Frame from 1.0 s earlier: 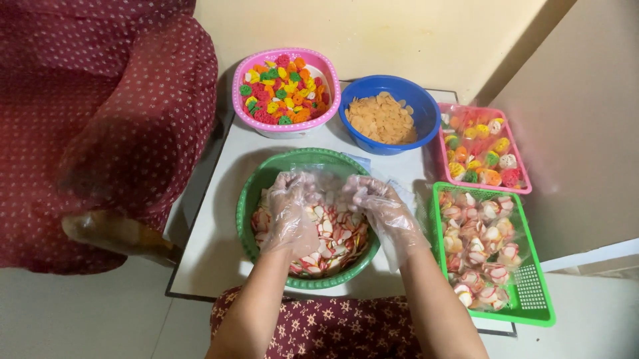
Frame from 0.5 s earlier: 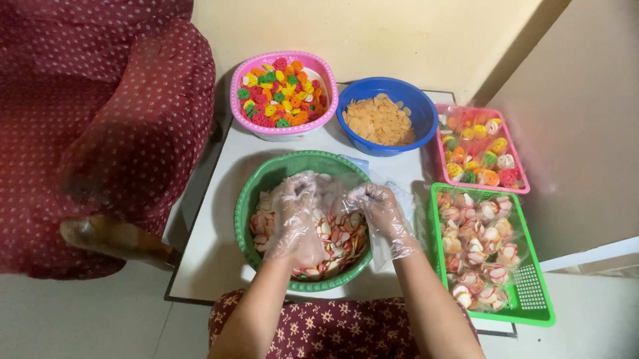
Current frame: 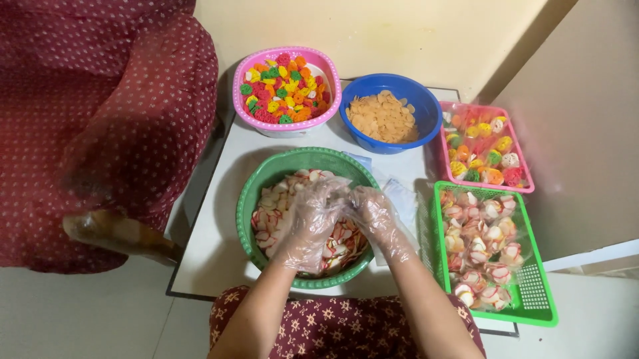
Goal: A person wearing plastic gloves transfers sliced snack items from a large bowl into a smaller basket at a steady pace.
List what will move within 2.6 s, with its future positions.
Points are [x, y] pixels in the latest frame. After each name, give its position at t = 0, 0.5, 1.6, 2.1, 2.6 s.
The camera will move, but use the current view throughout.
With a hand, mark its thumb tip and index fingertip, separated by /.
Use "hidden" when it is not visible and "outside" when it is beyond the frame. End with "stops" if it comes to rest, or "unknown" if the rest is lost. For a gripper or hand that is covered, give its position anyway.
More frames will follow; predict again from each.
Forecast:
small clear plastic bag: [342, 199] [334, 193] [342, 198] [317, 185] [245, 168]
left hand: [352, 198]/[347, 183] [328, 189]/[330, 186] [340, 197]/[345, 196] [309, 179]/[310, 179] [232, 159]/[240, 162]
right hand: [341, 209]/[348, 205] [338, 200]/[343, 195] [346, 203]/[350, 201] [340, 203]/[336, 190] [329, 212]/[323, 208]

